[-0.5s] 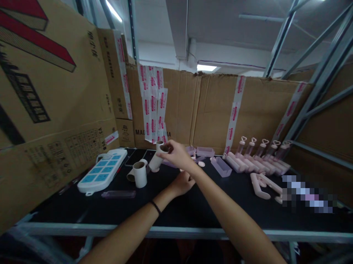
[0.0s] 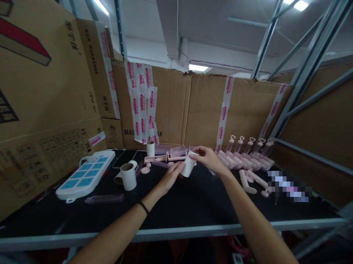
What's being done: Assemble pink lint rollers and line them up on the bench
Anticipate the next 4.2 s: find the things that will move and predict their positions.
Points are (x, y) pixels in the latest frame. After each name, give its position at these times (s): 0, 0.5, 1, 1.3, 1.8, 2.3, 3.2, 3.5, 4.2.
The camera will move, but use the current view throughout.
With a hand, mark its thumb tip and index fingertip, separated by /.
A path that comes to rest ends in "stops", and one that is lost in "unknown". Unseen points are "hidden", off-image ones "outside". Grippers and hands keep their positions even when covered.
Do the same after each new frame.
white lint paper roll: (189, 164) (178, 159) (179, 160) (183, 162) (183, 163) (185, 164) (182, 163) (182, 163) (166, 160)
round pink end cap: (193, 164) (193, 164) (192, 159) (194, 154) (196, 155) (195, 156) (188, 155) (188, 155) (159, 153)
left hand: (184, 164)/(188, 166) (181, 160)/(181, 159) (182, 161)/(182, 161) (185, 163)/(185, 161) (184, 163)/(184, 162) (186, 165)/(186, 168) (184, 163)/(185, 161) (185, 163)/(185, 161) (166, 153)/(163, 152)
right hand: (190, 155)/(191, 153) (192, 163)/(194, 160) (192, 160)/(195, 153) (195, 155)/(197, 148) (198, 160)/(198, 149) (196, 157)/(196, 149) (191, 157)/(189, 151) (191, 157)/(188, 152) (185, 163)/(184, 160)

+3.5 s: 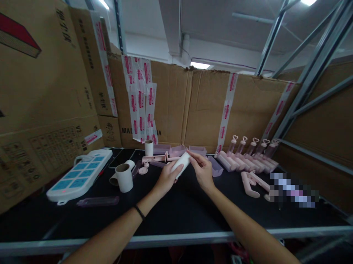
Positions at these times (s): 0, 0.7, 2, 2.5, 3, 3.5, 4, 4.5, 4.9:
white lint paper roll: (181, 164) (164, 161) (165, 160) (167, 159) (167, 158) (167, 158) (166, 160) (162, 162) (163, 164)
round pink end cap: (188, 156) (157, 154) hidden hidden hidden hidden hidden (159, 153) (159, 154)
round pink end cap: hidden hidden (178, 166) (179, 161) (178, 161) (178, 160) (175, 164) (164, 173) (166, 174)
pink lint roller housing: (173, 158) (173, 158) (173, 158) (173, 158) (173, 158) (173, 158) (173, 158) (173, 160) (181, 154)
left hand: (184, 165)/(184, 162) (164, 153)/(161, 152) (168, 155)/(158, 150) (170, 157)/(161, 153) (169, 157)/(162, 154) (169, 157)/(162, 154) (167, 156)/(160, 151) (161, 157)/(159, 151) (162, 156)/(161, 151)
right hand: (191, 158)/(188, 153) (184, 164)/(183, 161) (176, 170)/(176, 162) (178, 164)/(178, 156) (178, 166)/(178, 153) (177, 166)/(178, 154) (181, 159)/(179, 153) (177, 161)/(176, 161) (183, 150)/(182, 153)

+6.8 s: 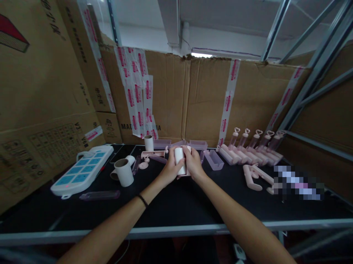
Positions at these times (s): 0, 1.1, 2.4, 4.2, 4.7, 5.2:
white lint paper roll: (180, 161) (179, 163) (178, 163) (163, 163) stops
pink lint roller housing: (185, 161) (183, 163) (183, 162) (169, 161) (171, 160) (172, 160)
translucent purple roller handle: (202, 156) (202, 156) (202, 156) hidden (195, 145) (182, 154)
left hand: (183, 158)/(180, 148) (184, 162)/(181, 146) (184, 164)/(177, 144) (167, 151)/(167, 152) (168, 152)/(169, 152) (171, 152)/(168, 150)
right hand: (185, 146)/(183, 149) (184, 148)/(182, 153) (187, 149)/(183, 153) (198, 157)/(202, 149) (194, 144)/(192, 147) (184, 151)/(186, 153)

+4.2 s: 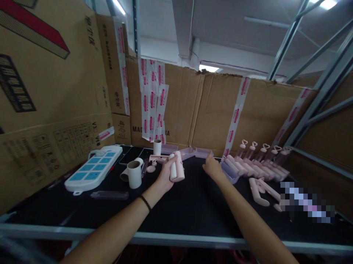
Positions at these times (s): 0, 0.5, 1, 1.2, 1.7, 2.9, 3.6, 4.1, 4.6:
white lint paper roll: (173, 167) (174, 167) (175, 167) (176, 167) (175, 167) (196, 176) (190, 183) (191, 184) hidden
pink lint roller housing: (179, 166) (181, 165) (182, 165) (182, 165) (182, 165) (194, 169) (193, 178) (193, 178) (185, 191)
translucent purple roller handle: hidden (204, 153) (193, 161) (192, 161) (192, 161) (195, 153) (190, 161) stops
pink heart-loop handle cap: hidden hidden hidden hidden hidden hidden hidden (204, 142) (196, 154)
left hand: (177, 156)/(177, 157) (179, 157)/(179, 157) (182, 157)/(178, 155) (182, 157)/(177, 156) (182, 157)/(176, 154) (194, 168)/(191, 163) (193, 169)/(190, 167) (192, 167)/(191, 162) (191, 168)/(193, 162)
right hand: (205, 164)/(209, 157) (205, 151)/(201, 154) (195, 158)/(196, 160) (195, 158)/(195, 160) (195, 159)/(196, 160) (192, 159)/(194, 158) (217, 151)/(220, 148) (206, 141)/(207, 142) (196, 152)/(197, 156)

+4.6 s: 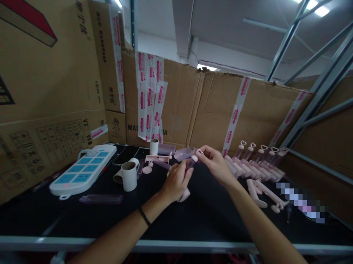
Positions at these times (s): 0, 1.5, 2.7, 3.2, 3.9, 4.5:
pink lint roller housing: (184, 194) (173, 206) (192, 182) (230, 163) (227, 164) (225, 165)
translucent purple roller handle: (190, 164) (189, 172) (191, 164) (239, 152) (233, 153) (230, 153)
pink heart-loop handle cap: (196, 155) (196, 163) (194, 153) (244, 143) (237, 143) (234, 143)
left hand: (191, 170)/(192, 164) (196, 171)/(200, 165) (191, 166)/(190, 160) (185, 162)/(185, 157) stops
right hand: (197, 154)/(198, 158) (198, 159)/(199, 165) (186, 184)/(187, 182) (229, 162)/(232, 164) (225, 164)/(228, 166) (223, 166)/(226, 168)

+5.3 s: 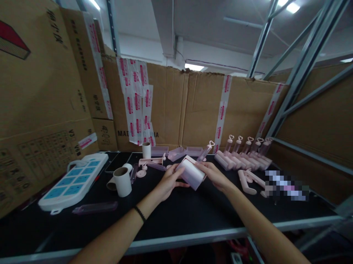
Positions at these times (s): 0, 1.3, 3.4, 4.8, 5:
white lint paper roll: (190, 175) (195, 169) (212, 164) stops
pink lint roller housing: (195, 166) (199, 163) (216, 161) stops
translucent purple roller handle: (204, 155) (209, 151) (218, 148) stops
pink heart-loop handle cap: (211, 145) (215, 140) (221, 140) stops
translucent purple roller cover: (190, 177) (194, 171) (211, 165) stops
white lint paper roll: (147, 150) (147, 150) (144, 153) (161, 150) (172, 159)
left hand: (185, 168)/(186, 166) (185, 168)/(182, 161) (166, 173)/(170, 179) (164, 159)/(164, 155) (177, 162)/(175, 160)
right hand: (195, 163)/(192, 170) (199, 169)/(201, 163) (143, 152)/(147, 147) (162, 148)/(162, 146) (178, 153)/(175, 154)

